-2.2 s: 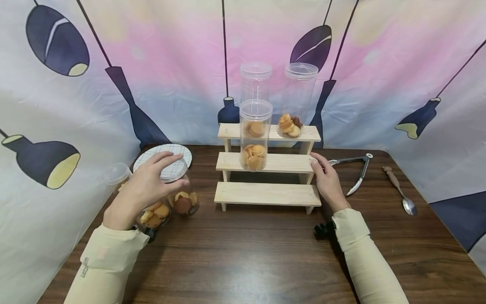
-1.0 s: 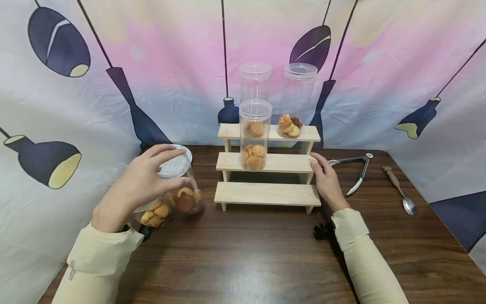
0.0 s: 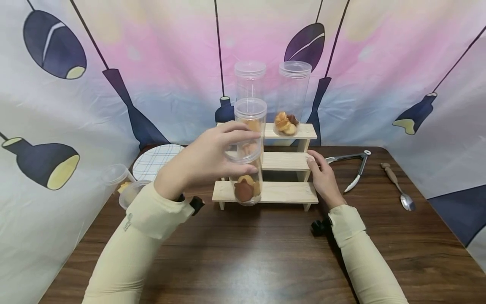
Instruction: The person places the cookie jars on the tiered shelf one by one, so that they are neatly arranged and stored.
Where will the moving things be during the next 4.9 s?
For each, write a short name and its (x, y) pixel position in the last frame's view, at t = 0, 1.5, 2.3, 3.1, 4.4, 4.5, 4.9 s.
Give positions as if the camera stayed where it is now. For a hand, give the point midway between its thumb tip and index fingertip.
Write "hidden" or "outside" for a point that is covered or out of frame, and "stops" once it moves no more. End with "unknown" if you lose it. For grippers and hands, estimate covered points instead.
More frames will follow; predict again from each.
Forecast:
tall clear jar of chocolate and golden cookies: (245, 172) (292, 142) (293, 138) stops
left hand: (252, 155) (308, 121) (306, 114) (307, 113) (307, 113) (308, 113) (307, 107)

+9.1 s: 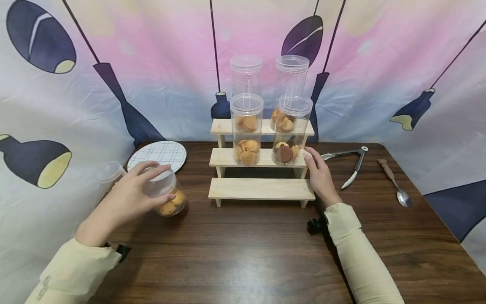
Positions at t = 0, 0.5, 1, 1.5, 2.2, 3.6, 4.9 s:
short clear jar of round golden cookies: (166, 193) (201, 186) (231, 181) (242, 180) (249, 180) stops
left hand: (164, 184) (203, 179) (233, 177) (247, 178) (254, 176) (254, 173) (154, 154)

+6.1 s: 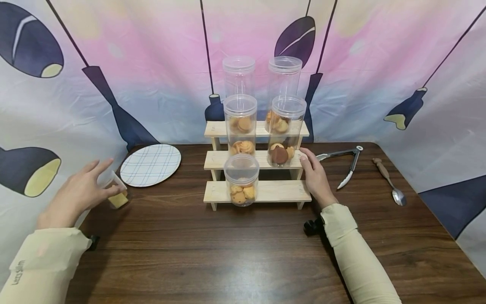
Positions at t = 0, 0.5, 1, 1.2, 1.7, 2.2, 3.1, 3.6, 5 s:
small clear jar of square yellow biscuits: (112, 188) (111, 188) (112, 187) (112, 187) (114, 187) (121, 189) (190, 202) (237, 207) (286, 180)

